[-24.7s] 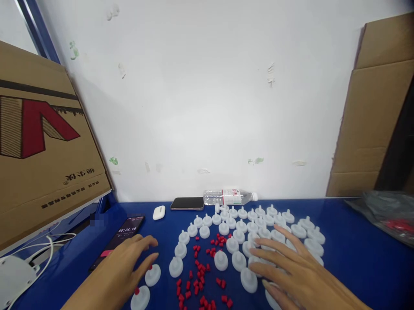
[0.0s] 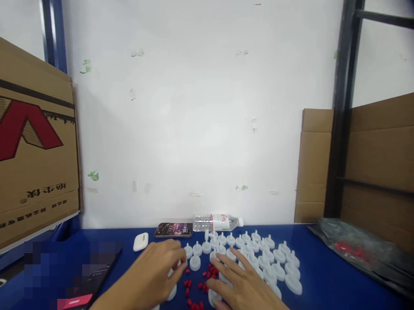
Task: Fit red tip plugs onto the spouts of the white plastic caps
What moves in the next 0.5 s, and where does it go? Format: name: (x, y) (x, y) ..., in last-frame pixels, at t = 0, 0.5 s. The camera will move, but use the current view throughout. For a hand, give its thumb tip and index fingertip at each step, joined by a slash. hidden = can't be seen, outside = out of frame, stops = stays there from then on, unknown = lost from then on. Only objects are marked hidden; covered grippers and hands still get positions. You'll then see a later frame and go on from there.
left hand: (179, 260)/(177, 273) outside

